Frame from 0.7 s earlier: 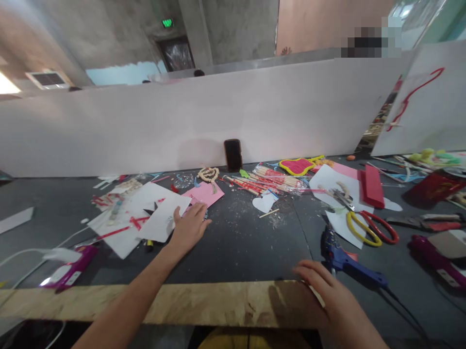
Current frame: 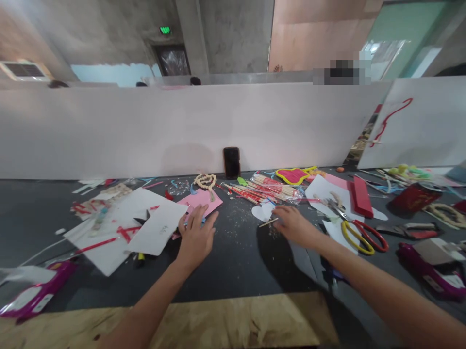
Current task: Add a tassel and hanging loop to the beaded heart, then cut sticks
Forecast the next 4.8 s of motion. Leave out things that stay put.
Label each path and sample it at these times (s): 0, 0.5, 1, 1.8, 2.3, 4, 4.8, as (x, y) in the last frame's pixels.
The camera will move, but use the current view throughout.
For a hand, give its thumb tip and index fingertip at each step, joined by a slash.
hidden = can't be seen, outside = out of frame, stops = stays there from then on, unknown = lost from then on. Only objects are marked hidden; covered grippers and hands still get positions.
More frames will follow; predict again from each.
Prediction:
white paper heart: (263, 212) (264, 206) (292, 190) (285, 196) stops
yellow-handled and red-handled scissors: (358, 231) (358, 231) (356, 231) (353, 231) (363, 211) (353, 229) (353, 229)
left hand: (210, 228)/(217, 214) (216, 235)/(225, 227) (213, 233)/(221, 225) (217, 235)/(224, 231) stops
right hand: (275, 225)/(268, 215) (269, 205)/(270, 201) (295, 193)/(296, 191) (348, 228)/(351, 225) (361, 214)/(365, 209) (348, 194)/(347, 193) (350, 194)/(345, 193)

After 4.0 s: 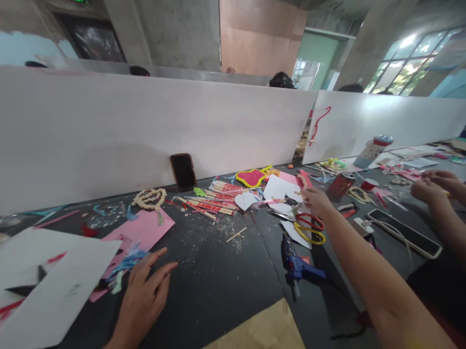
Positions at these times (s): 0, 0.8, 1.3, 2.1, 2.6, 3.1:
right hand: (299, 189)/(298, 187) (300, 189)/(297, 188) (300, 193)/(296, 193) (304, 203)/(299, 199) stops

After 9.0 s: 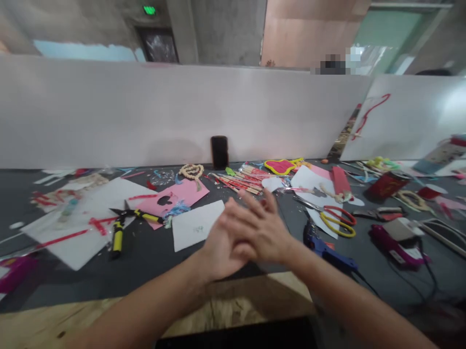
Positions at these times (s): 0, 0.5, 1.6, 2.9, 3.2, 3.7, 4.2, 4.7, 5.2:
white rectangular foam card: (198, 226) (198, 226) (198, 226) (198, 226) (198, 226) (198, 226) (204, 220) (211, 224) (214, 259)
blue hot glue gun: (326, 252) (324, 252) (320, 242) (355, 242) (353, 242) (348, 243) (343, 243) stops
left hand: (266, 219)/(271, 196) (211, 226)/(216, 215) (216, 260)/(218, 247) (203, 256)/(203, 246) (198, 250)/(201, 241) (191, 247)/(193, 225) (196, 243)/(196, 204) (200, 250)/(202, 204) (197, 290)/(213, 230)
right hand: (231, 246)/(226, 212) (330, 263)/(328, 245) (327, 254)/(327, 269) (361, 246)/(361, 260) unknown

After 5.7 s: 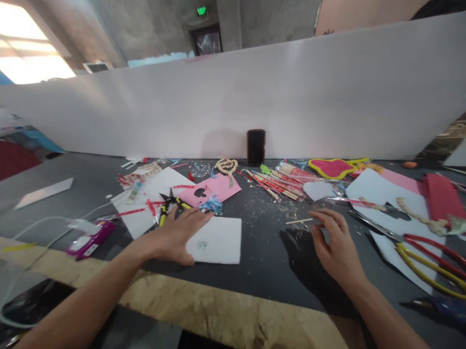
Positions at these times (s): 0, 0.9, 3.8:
yellow-handled and red-handled scissors: (425, 256) (425, 256) (383, 269)
white rectangular foam card: (211, 240) (201, 244) (201, 244)
left hand: (191, 259)/(212, 215) (269, 238)/(265, 209) (249, 212)/(246, 192)
right hand: (315, 225)/(311, 213) (316, 227)/(304, 223) (370, 253)/(357, 241)

